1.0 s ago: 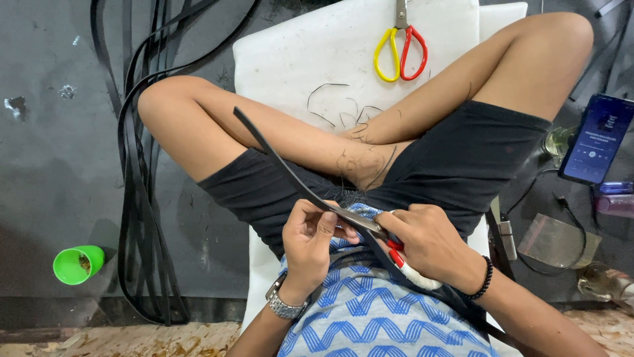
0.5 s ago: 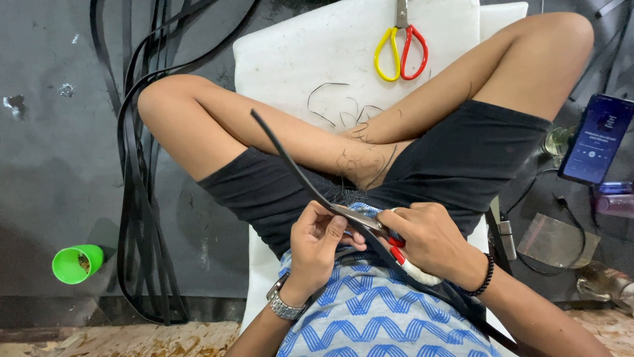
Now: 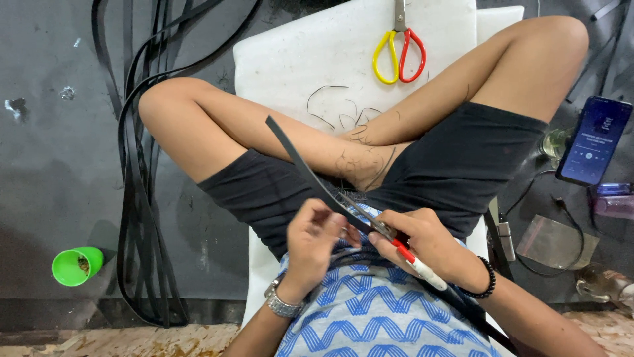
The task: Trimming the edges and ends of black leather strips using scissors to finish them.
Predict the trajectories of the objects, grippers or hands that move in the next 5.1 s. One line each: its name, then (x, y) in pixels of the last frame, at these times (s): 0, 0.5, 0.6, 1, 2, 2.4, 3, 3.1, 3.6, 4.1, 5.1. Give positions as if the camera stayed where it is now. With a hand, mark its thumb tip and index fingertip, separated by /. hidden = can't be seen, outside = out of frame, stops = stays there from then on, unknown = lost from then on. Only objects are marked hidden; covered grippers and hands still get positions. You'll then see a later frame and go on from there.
black leather strip: (362, 226) (358, 229) (361, 231) (364, 238) (374, 238) (382, 247) (386, 260) (387, 261) (390, 262) (394, 258) (394, 270)
red scissors with white-wrapped handle: (396, 244) (398, 242) (392, 241) (390, 241) (400, 242) (413, 232) (389, 239) (390, 239) (392, 239) (404, 238) (388, 239)
left hand: (339, 215)/(341, 214) (293, 194)/(296, 194) (312, 201)/(315, 201) (324, 209)/(329, 212) (342, 218)/(342, 221) (274, 188)/(281, 187) (327, 210)/(333, 209) (327, 210)/(334, 210) (334, 214)/(339, 214) (312, 200)/(320, 201) (332, 211)/(340, 217)
right hand: (374, 239)/(375, 237) (382, 243)/(387, 230) (382, 244)/(380, 232) (382, 240)/(384, 234) (377, 242)/(377, 236) (396, 228)/(400, 223) (387, 233)/(383, 228) (387, 235)/(382, 229) (383, 236)/(386, 230) (377, 238)/(382, 240) (376, 237)/(377, 224)

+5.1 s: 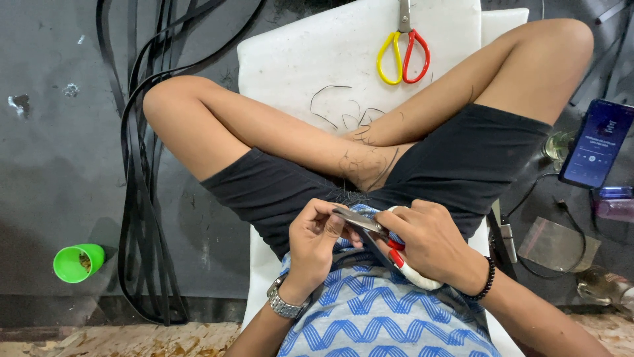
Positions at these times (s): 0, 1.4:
black leather strip: (396, 272) (381, 221)
red scissors with white-wrapped handle: (390, 240) (447, 178)
left hand: (335, 211)/(343, 218) (346, 223)/(338, 196)

